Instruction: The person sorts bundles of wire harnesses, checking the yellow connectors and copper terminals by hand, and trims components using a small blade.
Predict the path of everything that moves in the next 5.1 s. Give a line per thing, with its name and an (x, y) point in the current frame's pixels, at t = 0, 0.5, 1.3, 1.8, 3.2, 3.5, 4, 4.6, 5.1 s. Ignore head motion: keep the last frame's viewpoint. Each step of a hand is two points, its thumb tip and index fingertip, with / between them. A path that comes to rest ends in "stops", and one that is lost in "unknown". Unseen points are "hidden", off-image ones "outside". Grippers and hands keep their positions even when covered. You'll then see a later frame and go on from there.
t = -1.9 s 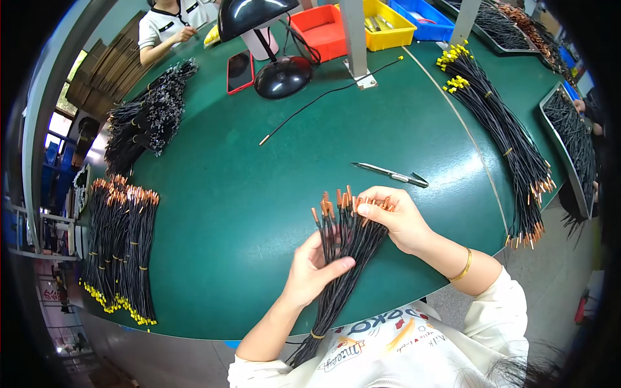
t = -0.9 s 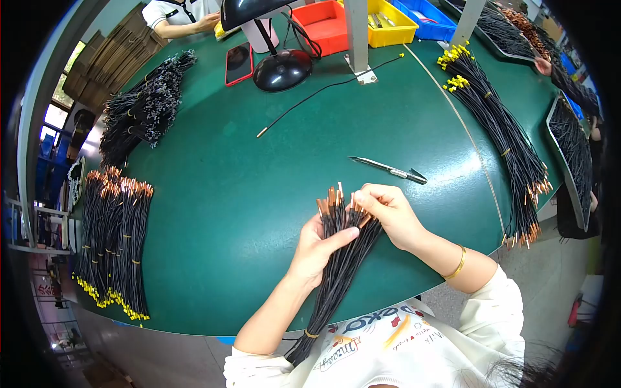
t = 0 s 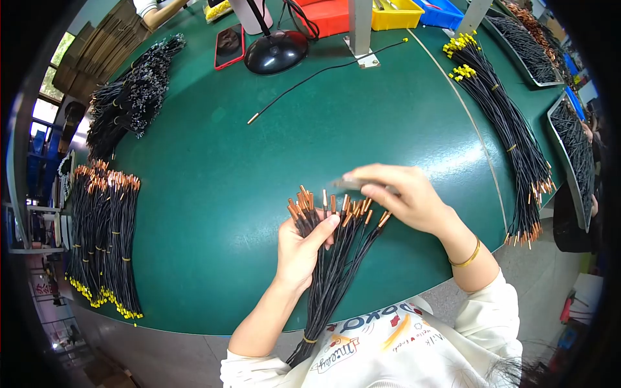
bundle of black wires with yellow connectors and copper tips: (329, 275) (326, 275) (327, 275) hidden (329, 275) (329, 276) (324, 283) (305, 299) (68, 260)
small metal utility knife: (361, 184) (353, 199) (352, 202) (353, 201) (356, 203) (357, 206) (376, 167) (370, 173) (384, 167)
right hand: (368, 182)/(361, 170) (366, 201)/(345, 190) (367, 199)/(353, 189) (366, 201)/(352, 191) (370, 207)/(359, 201) (370, 203)/(357, 197) (379, 172)/(369, 162) (371, 179)/(362, 169) (381, 170)/(372, 160)

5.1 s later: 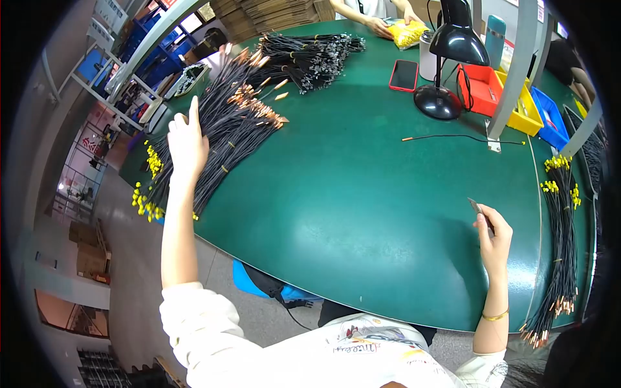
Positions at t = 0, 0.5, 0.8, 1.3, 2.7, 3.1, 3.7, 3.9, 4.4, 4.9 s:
small metal utility knife: (481, 215) (485, 222) (483, 214) (472, 218) (479, 210) (474, 212) (469, 218) (467, 218) (475, 214) (483, 209)
left hand: (211, 136)/(201, 105) (429, 185)/(434, 143) (472, 217)/(481, 187) (468, 208)/(471, 198) (456, 195)/(456, 196) (461, 197)/(462, 196) (463, 200)/(464, 199) stops

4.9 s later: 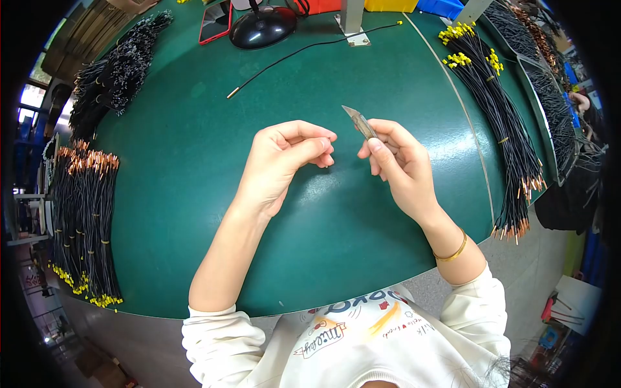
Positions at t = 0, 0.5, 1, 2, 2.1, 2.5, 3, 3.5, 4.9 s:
small metal utility knife: (369, 132) (399, 103) (402, 107) (409, 117) stops
left hand: (326, 140)/(331, 138) (326, 139)/(329, 139) (349, 156)/(352, 155) (356, 317)/(372, 295) (228, 295)/(230, 279) (147, 344)/(143, 335) (144, 311)/(143, 303) (143, 295)/(139, 289) (170, 299)/(163, 296)
right hand: (373, 143)/(363, 126) (395, 115)/(390, 97) (389, 116)/(386, 99) (312, 234)/(312, 200) (339, 166)/(359, 125) (243, 247)/(224, 207) (268, 154)/(269, 113) (231, 117)/(231, 82) (502, 109)/(513, 105)

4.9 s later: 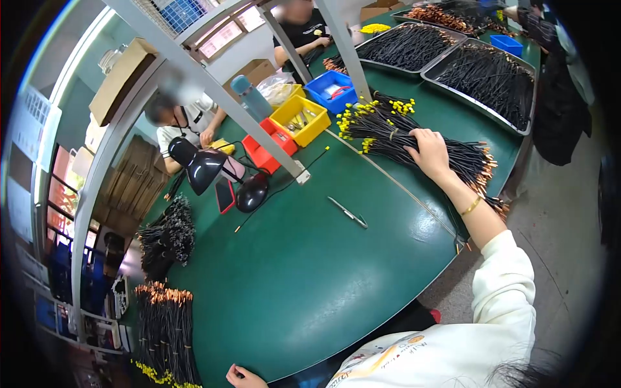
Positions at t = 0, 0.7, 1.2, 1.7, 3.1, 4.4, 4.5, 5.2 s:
bundle of black wires with yellow connectors and copper tips: (419, 148) (493, 155) (294, 315) (307, 319) stops
left hand: (236, 369)/(232, 368) (237, 310)/(243, 308) (289, 360)/(281, 334) outside/(317, 381) (395, 336)/(395, 334) (343, 364)/(335, 356) (344, 369)/(334, 361) (344, 372)/(339, 365)
right hand: (408, 150)/(413, 138) (440, 248)/(417, 254) (268, 291)/(262, 277) (381, 332)/(362, 327) (397, 338)/(398, 333) (349, 355)/(350, 351) (346, 360)/(346, 355) (348, 367)/(350, 365)

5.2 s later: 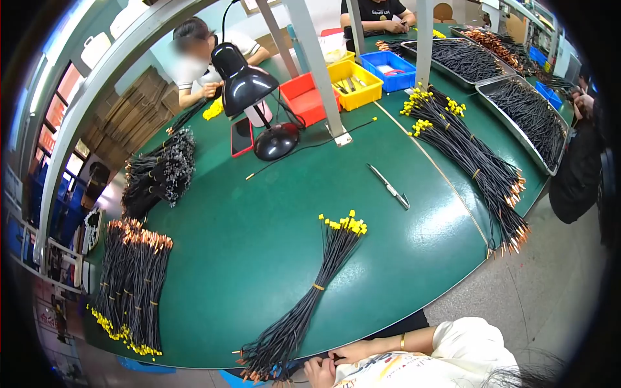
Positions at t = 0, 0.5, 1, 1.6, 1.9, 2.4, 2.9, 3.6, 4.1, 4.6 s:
left hand: (330, 365)/(326, 357) (328, 349)/(325, 345) (333, 367)/(333, 367) (326, 363)/(324, 363) (365, 338)/(359, 329) (372, 320)/(372, 309) (368, 318)/(367, 310) (367, 311)/(366, 308) (372, 325)/(373, 322) (374, 351)/(376, 337)
right hand: (337, 361)/(337, 359) (330, 347)/(328, 346) (339, 365)/(339, 364) (361, 344)/(360, 340) (401, 311)/(397, 299) (426, 294)/(421, 286) (421, 292)/(419, 286) (421, 288)/(422, 279) (402, 294)/(401, 285) (407, 333)/(414, 313)

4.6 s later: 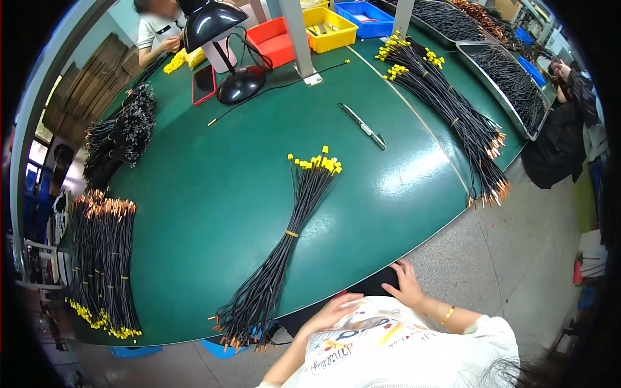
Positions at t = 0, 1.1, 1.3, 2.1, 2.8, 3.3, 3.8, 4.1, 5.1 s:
bundle of black wires with yellow connectors and copper tips: (284, 248) (245, 268) (244, 292) (286, 281) (288, 283) stops
left hand: (355, 305)/(356, 290) (259, 262)/(263, 248) (245, 286)/(265, 273) (289, 216)/(286, 208) (288, 219)/(282, 210) (294, 228)/(284, 217) (284, 227)/(279, 215) stops
right hand: (387, 285)/(393, 263) (298, 213)/(282, 207) (272, 203)/(255, 202) (291, 206)/(283, 195) (292, 211)/(296, 198) (292, 213)/(296, 204) (290, 216)/(291, 207) (291, 222)/(283, 209) (288, 220)/(289, 212)

